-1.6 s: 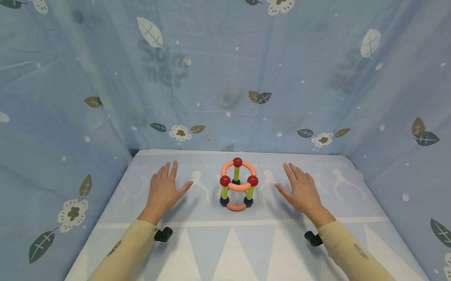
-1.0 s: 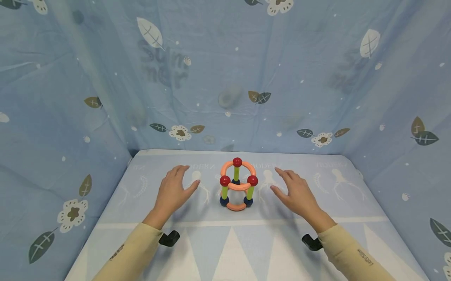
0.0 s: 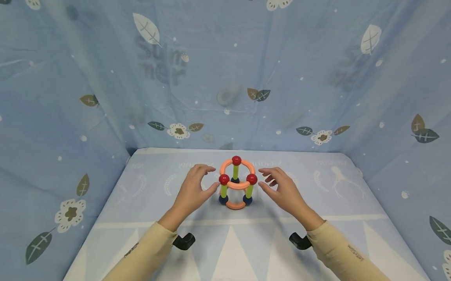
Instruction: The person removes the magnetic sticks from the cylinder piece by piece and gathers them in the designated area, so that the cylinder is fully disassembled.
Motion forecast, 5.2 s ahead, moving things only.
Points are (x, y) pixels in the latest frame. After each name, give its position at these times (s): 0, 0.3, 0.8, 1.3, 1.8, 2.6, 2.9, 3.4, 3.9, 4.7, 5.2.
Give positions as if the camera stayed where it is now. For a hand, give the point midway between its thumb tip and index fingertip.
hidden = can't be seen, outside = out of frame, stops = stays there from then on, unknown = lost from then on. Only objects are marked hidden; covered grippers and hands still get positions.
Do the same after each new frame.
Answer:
left hand: (215, 178) (225, 179) (238, 183) (242, 185) (244, 187) (244, 189) (243, 190) (242, 191) stops
right hand: (257, 178) (253, 178) (249, 178) stops

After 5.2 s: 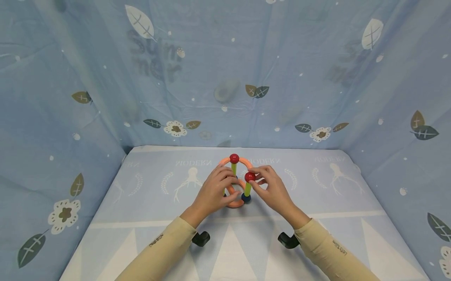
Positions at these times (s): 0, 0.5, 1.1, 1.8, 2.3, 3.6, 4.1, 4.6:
curved orange magnetic stick: (231, 189) (231, 188) (231, 188) (231, 188) (231, 188) (236, 188) (240, 188) (241, 188)
left hand: (238, 188) (230, 179) (215, 179) (215, 191) (218, 197) (222, 202) (224, 202) (226, 202)
right hand: (247, 177) (252, 176) (253, 182) (251, 193) (248, 197) (248, 193) stops

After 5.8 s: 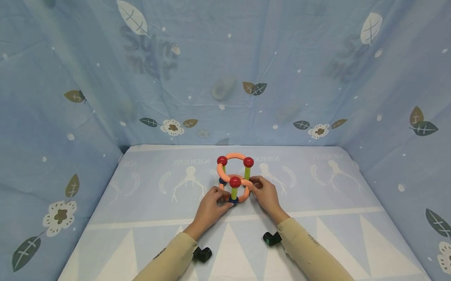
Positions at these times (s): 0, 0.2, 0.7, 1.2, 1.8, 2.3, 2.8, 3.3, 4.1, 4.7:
left hand: (230, 202) (230, 202) (229, 201) (222, 195) (210, 181) (215, 175) (232, 179) (238, 183) stops

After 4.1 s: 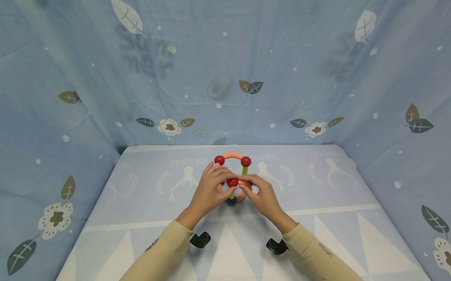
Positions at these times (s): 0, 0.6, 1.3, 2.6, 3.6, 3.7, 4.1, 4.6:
curved orange magnetic stick: (244, 183) (245, 183) (263, 186) (286, 183) (287, 183) stops
left hand: (235, 182) (235, 182) (235, 182) (235, 182) (235, 183) (235, 183) (234, 181) (220, 174)
right hand: (237, 183) (238, 183) (256, 185) (280, 181) (281, 180) (281, 180) (281, 180) (277, 182)

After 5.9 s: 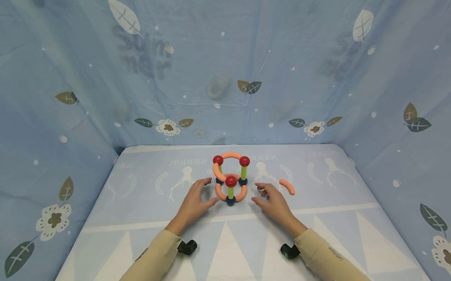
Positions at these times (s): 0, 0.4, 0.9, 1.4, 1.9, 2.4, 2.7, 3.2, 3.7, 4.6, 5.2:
curved orange magnetic stick: (218, 173) (218, 173) (218, 173) (219, 174) (220, 175) (220, 176) (220, 175) (220, 175) (221, 176) (226, 176) (229, 177)
right hand: (252, 192) (247, 193) (242, 190) (241, 189) (241, 187) (242, 190) (239, 195) (234, 201) (234, 200) (239, 196) (241, 193)

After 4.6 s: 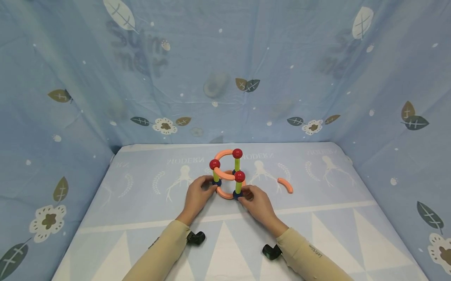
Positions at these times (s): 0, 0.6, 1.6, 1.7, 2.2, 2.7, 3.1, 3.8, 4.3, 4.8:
curved orange magnetic stick: (224, 175) (227, 176) (231, 177) stops
left hand: (214, 183) (214, 186) (215, 191) (215, 191) (212, 186) (200, 171) (212, 169) (232, 177) stops
right hand: (237, 195) (239, 192) (242, 188) (242, 188) (243, 187) (246, 178) (247, 171) (241, 169) stops

